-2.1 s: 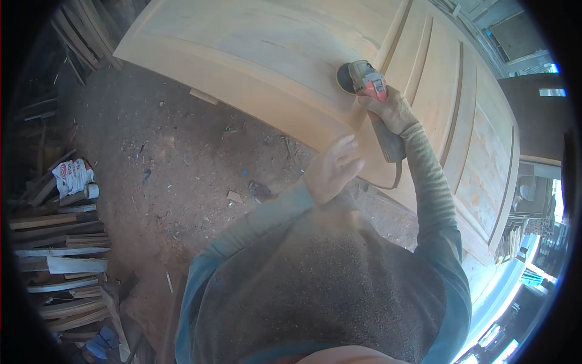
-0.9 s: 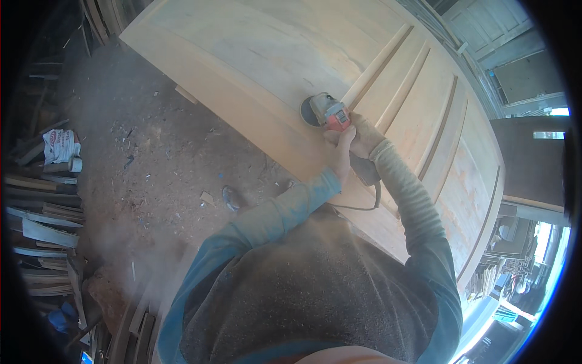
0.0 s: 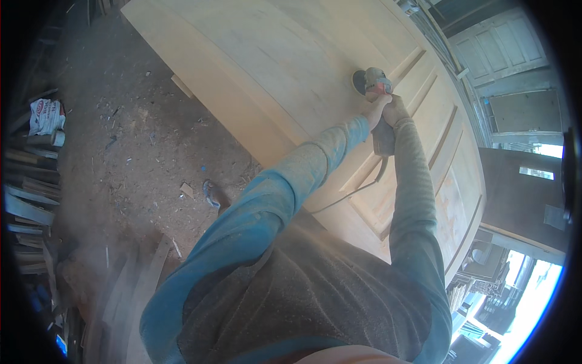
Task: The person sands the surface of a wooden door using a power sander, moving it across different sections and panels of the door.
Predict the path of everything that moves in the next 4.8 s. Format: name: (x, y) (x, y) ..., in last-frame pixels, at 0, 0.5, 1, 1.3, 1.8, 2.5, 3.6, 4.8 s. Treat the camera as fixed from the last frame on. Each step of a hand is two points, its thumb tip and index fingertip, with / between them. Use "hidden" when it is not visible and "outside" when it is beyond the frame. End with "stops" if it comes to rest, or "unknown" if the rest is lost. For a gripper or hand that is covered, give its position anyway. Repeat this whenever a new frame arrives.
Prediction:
red and gray corded power sander: (382, 92) (384, 101) (373, 78) (362, 76) (356, 103) (380, 81) (367, 109) (290, 71)
left hand: (390, 100)/(384, 98) (395, 110)/(390, 106) (384, 84)/(377, 84) (371, 80)/(363, 81) (368, 108)/(367, 107) (385, 86)/(376, 87) (375, 116)/(376, 121) (299, 66)/(305, 71)
right hand: (372, 101)/(374, 99) (377, 111)/(377, 106) (367, 86)/(369, 86) (358, 83)/(359, 80) (355, 107)/(354, 101) (370, 88)/(373, 88) (354, 123)/(355, 114) (291, 76)/(299, 72)

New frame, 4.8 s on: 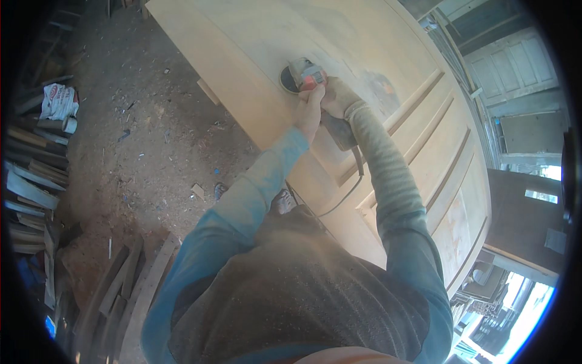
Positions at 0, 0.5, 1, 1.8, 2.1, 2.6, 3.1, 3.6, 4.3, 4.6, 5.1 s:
red and gray corded power sander: (316, 86) (358, 89) (362, 131) (289, 93) (275, 58) (212, 11) (150, 26) (125, 48) outside outside outside
left hand: (325, 83)/(330, 87) (255, 150)/(262, 154) (152, 211)/(152, 216) (153, 115)/(150, 119) (167, 86)/(168, 91) (165, 70)/(165, 74) (121, 86)/(121, 89) (124, 61)/(124, 64) (111, 42)/(110, 46) (122, 35)/(121, 38) (143, 10)/(142, 14)
right hand: (316, 91)/(323, 87) (344, 86)/(353, 92) (347, 121)/(355, 131) (274, 87)/(288, 99) (260, 54)/(277, 71) (198, 11)/(216, 21) (148, 19)/(157, 23) (123, 43)/(134, 45) outside outside outside

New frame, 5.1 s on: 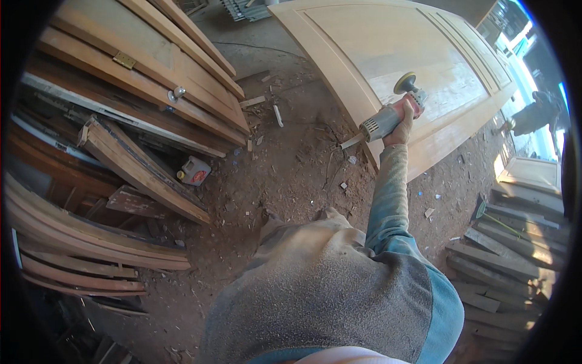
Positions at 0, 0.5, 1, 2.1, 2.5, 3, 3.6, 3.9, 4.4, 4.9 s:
red and gray corded power sander: (402, 110) (403, 151) (418, 151) (429, 137) (429, 143) (419, 139) (462, 121) (463, 114) (444, 103) (448, 97)
left hand: (239, 256)/(240, 259) (197, 233)/(199, 236) (211, 221)/(212, 224) (226, 162)/(228, 166) (233, 167)/(232, 171) (254, 210)/(255, 214) (260, 228)/(260, 231) (285, 245)/(284, 248) (272, 238)/(272, 240) (294, 254)/(291, 254)
right hand: (409, 105)/(397, 104) (419, 150)/(406, 137) (433, 153)/(420, 141) (431, 128)/(427, 133) (422, 141)/(430, 139) (414, 143)/(421, 144) (456, 116)/(458, 118) (458, 112)/(460, 115) (438, 104)/(440, 104) (444, 96)/(445, 99)

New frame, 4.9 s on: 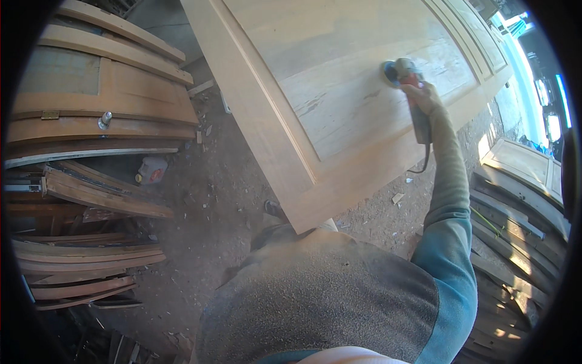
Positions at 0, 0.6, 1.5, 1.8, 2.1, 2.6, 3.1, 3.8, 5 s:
red and gray corded power sander: (412, 87) (410, 74) (353, 80) (419, 53) (458, 50) (434, 66) (456, 75) (448, 73) (436, 46)
left hand: (237, 259)/(235, 258) (252, 176)/(257, 171) (259, 172)/(259, 171) (248, 178)/(242, 181) (236, 186)/(231, 191) (226, 189)/(222, 202) (226, 189)/(222, 201) (228, 186)/(225, 197) (225, 189)/(223, 201)
right hand: (404, 87)/(408, 89) (400, 76)/(405, 78) (353, 88)/(361, 79) (414, 57)/(418, 59) (452, 47)/(454, 52) (438, 70)/(436, 66) (455, 77)/(454, 75) (448, 77)/(447, 73) (437, 51)/(437, 53)

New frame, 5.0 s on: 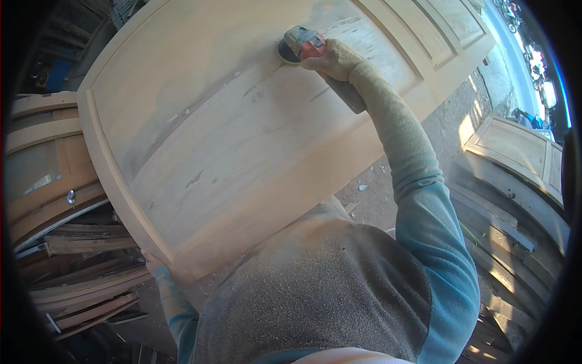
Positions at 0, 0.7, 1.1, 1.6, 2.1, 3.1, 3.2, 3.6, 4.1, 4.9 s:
red and gray corded power sander: (316, 51) (403, 73) (393, 34) (391, 41) (259, 55) (350, 8) (356, 5) (347, 2) (278, 26) outside
right hand: (313, 62)/(325, 59) (394, 76)/(402, 77) (381, 37)/(392, 43) (380, 45)/(390, 49) (248, 71)/(267, 64) (336, 9)/(348, 12) (342, 7)/(355, 11) (339, 7)/(351, 10) (274, 34)/(291, 33) outside

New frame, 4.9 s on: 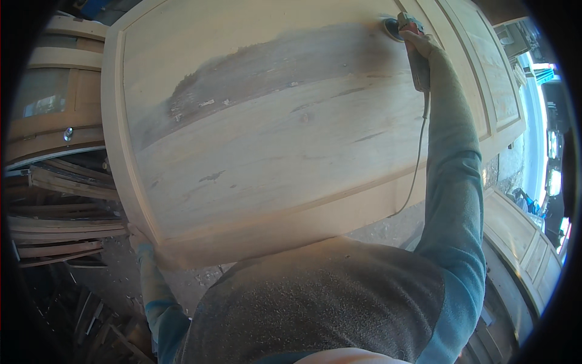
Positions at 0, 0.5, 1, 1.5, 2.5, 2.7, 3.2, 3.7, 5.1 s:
red and gray corded power sander: (414, 38) (360, 27) (399, 25) (397, 26) (413, 31) (424, 42) (424, 43) (437, 81) (245, 51)
left hand: (129, 224)/(135, 231) (130, 224)/(136, 230) (129, 222)/(135, 229) (130, 224)/(137, 232) (133, 227)/(133, 233) (134, 228)/(134, 234) (133, 223)/(135, 229) (130, 223)/(137, 231) (123, 178)/(125, 181)
right hand: (396, 33)/(403, 38) (347, 33)/(359, 31) (382, 25)/(393, 30) (383, 26)/(392, 32) (401, 27)/(410, 33) (409, 39)/(417, 45) (413, 41)/(420, 48) (427, 78)/(432, 84) (231, 67)/(249, 51)

